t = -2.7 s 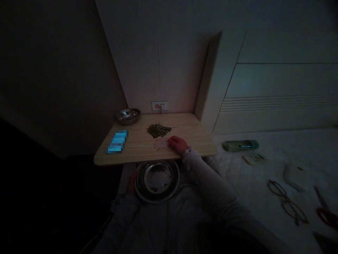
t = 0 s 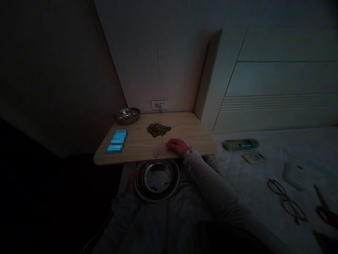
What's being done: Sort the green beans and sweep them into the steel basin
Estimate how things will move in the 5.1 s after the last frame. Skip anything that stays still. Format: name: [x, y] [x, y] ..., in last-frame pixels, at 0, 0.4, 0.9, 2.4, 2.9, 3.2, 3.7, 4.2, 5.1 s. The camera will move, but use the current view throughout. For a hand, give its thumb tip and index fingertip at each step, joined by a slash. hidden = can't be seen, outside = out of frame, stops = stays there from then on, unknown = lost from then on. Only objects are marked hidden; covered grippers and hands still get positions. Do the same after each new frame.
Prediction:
clear plastic scraper: [161, 149] [161, 150] [162, 150] [163, 150] [161, 151] [161, 151] [166, 140] [160, 148] [166, 139]
right hand: [168, 146]/[167, 147] [168, 146]/[167, 148] [168, 145]/[168, 148] [169, 145]/[169, 147] [169, 146]/[167, 148] [169, 146]/[166, 147] [171, 139]/[169, 141] [168, 144]/[166, 146] [173, 138]/[171, 139]

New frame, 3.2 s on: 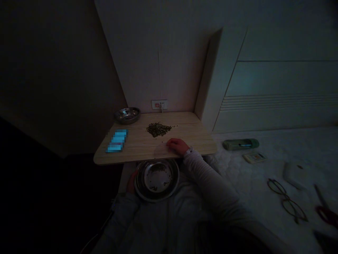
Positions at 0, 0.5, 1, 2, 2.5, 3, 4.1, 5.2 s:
clear plastic scraper: [161, 150] [166, 140] [160, 147] [166, 139] [167, 139] [165, 141] [164, 144] [163, 145]
right hand: [168, 145]/[166, 147] [171, 139]/[169, 141] [168, 144]/[166, 145] [173, 138]/[171, 138] [173, 138]/[171, 139] [172, 139]/[171, 140] [172, 141]/[170, 143] [170, 142]/[169, 144]

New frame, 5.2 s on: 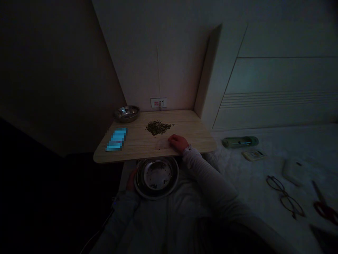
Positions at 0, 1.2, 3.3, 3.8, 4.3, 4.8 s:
clear plastic scraper: [162, 143] [161, 146] [162, 141] [165, 138] [159, 149] [158, 150]
right hand: [170, 140]/[169, 142] [168, 142]/[167, 144] [169, 141]/[169, 142] [171, 140]/[172, 142] [167, 148]/[168, 149] [167, 148]/[167, 149]

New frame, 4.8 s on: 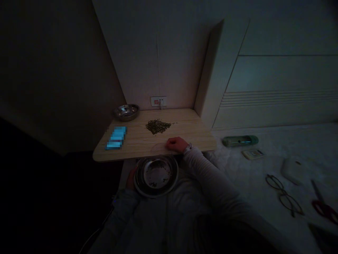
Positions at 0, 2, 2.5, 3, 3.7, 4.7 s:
clear plastic scraper: [158, 148] [151, 141] [151, 146] [151, 149] [158, 138] [175, 137]
right hand: [167, 147]/[167, 148] [157, 138]/[157, 140] [158, 143]/[158, 144] [158, 145]/[158, 146] [165, 138]/[168, 140] [183, 139]/[181, 137]

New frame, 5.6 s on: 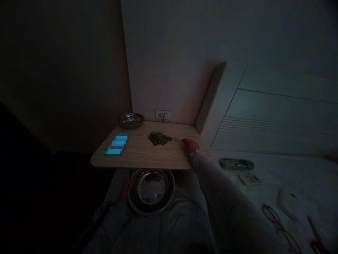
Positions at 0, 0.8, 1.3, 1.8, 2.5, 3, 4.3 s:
clear plastic scraper: [177, 138] [174, 140] [171, 142] [169, 144] [180, 143] [178, 148] [167, 155]
left hand: [136, 178]/[137, 177] [138, 176]/[139, 176] [137, 176]/[139, 177] [138, 176]/[137, 179] [137, 175]/[138, 177] [140, 176]/[141, 178] [141, 176]/[145, 176]
right hand: [184, 144]/[182, 142] [179, 143]/[177, 141] [176, 145]/[174, 144] [174, 147]/[173, 145] [185, 147]/[184, 145] [182, 151]/[181, 150] [171, 159]/[171, 157]

